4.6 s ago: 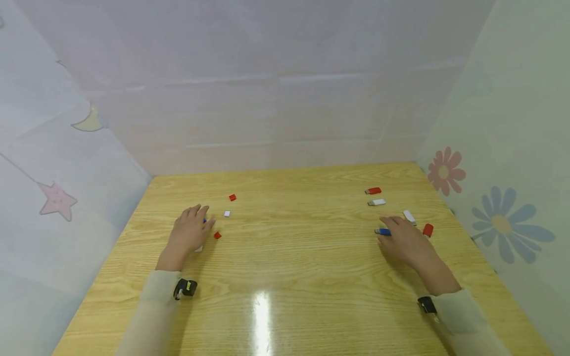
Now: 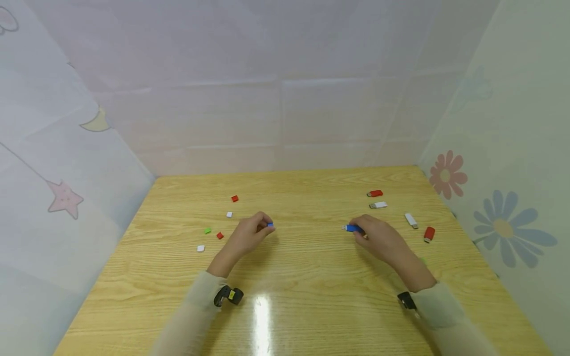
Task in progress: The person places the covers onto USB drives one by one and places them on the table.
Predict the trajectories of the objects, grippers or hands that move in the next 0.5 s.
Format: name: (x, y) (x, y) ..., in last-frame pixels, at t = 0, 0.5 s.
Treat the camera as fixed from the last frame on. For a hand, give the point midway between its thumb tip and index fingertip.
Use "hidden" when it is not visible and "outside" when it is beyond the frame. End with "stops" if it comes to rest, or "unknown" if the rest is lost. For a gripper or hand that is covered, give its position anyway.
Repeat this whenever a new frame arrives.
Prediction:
blue USB cap: (270, 223) (283, 228)
left hand: (279, 228) (292, 231)

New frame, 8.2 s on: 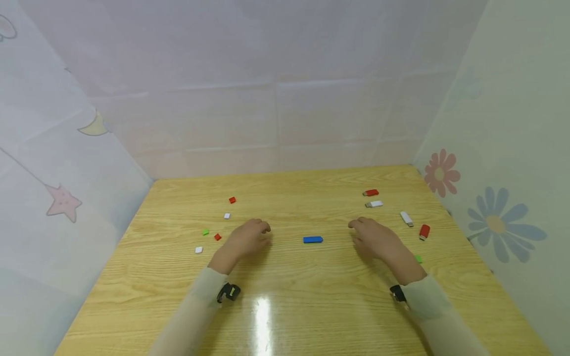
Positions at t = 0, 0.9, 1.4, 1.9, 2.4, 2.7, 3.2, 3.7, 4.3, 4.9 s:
green USB drive: (418, 259) (418, 259) (418, 259) (418, 259) (418, 259) (411, 259) (411, 260) (411, 260) (411, 256) (396, 247)
green USB cap: (206, 232) (206, 232) (206, 232) (206, 232) (206, 232) (206, 231) (205, 232) (207, 231) (207, 226) (223, 225)
left hand: (275, 239) (250, 237) (238, 235) (228, 233) (218, 232) (216, 232) (216, 232) (213, 233) (213, 227) (235, 229)
right hand: (358, 235) (386, 244) (398, 251) (405, 258) (410, 262) (413, 264) (416, 265) (417, 266) (415, 262) (400, 253)

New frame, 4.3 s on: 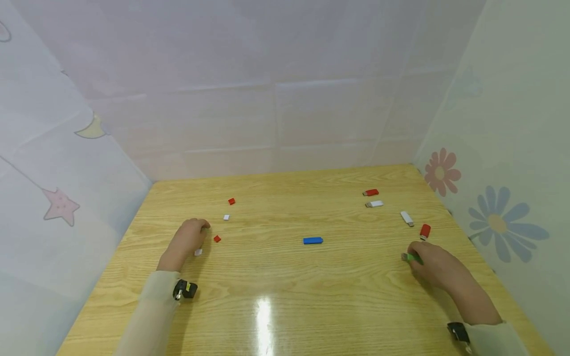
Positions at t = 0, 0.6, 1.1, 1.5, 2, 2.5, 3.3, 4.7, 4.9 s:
green USB drive: (411, 257) (397, 248) (381, 244) (375, 245) (362, 244) (352, 244) (340, 244) (324, 246) (323, 246)
green USB cap: (206, 228) (222, 227) (247, 229) (256, 232) (267, 236) (277, 239) (287, 241) (303, 245) (306, 245)
left hand: (213, 229) (234, 231) (259, 234) (266, 236) (277, 240) (286, 243) (297, 245) (313, 250) (314, 250)
right hand: (416, 262) (400, 253) (386, 249) (380, 249) (367, 248) (356, 248) (345, 248) (328, 250) (328, 250)

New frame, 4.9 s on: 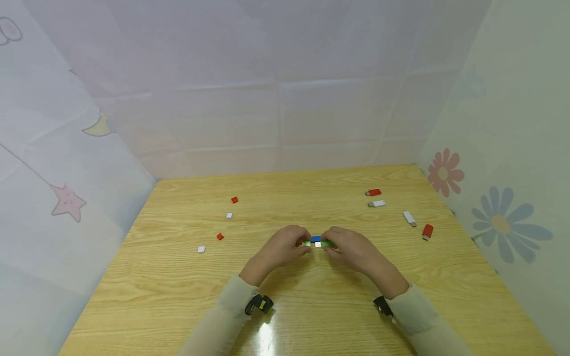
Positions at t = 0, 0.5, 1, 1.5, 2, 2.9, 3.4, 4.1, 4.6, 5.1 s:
green USB drive: (325, 244) (324, 245) (323, 245) (322, 245) (323, 245) (321, 245) (321, 246) (322, 248) (323, 256) (323, 258)
green USB cap: (308, 243) (310, 244) (310, 245) (312, 245) (313, 245) (314, 245) (314, 245) (315, 248) (316, 256) (315, 258)
left hand: (317, 249) (320, 250) (320, 250) (322, 251) (323, 250) (322, 251) (322, 251) (322, 253) (322, 259) (321, 260)
right hand: (330, 249) (328, 248) (327, 249) (326, 249) (327, 250) (326, 250) (326, 250) (330, 252) (331, 261) (332, 263)

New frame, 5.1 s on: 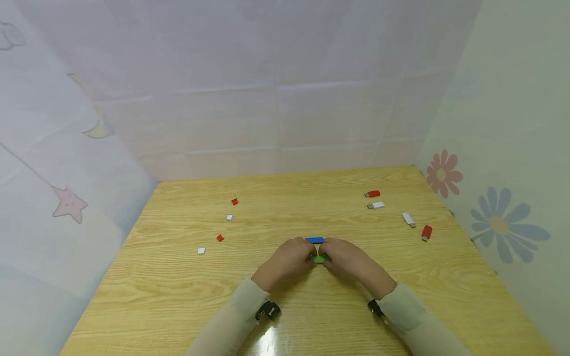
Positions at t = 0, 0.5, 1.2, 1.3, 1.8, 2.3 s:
left hand: (320, 262) (321, 264) (311, 249) (309, 248) (290, 245) (273, 242)
right hand: (331, 264) (331, 265) (335, 252) (337, 251) (353, 247) (372, 245)

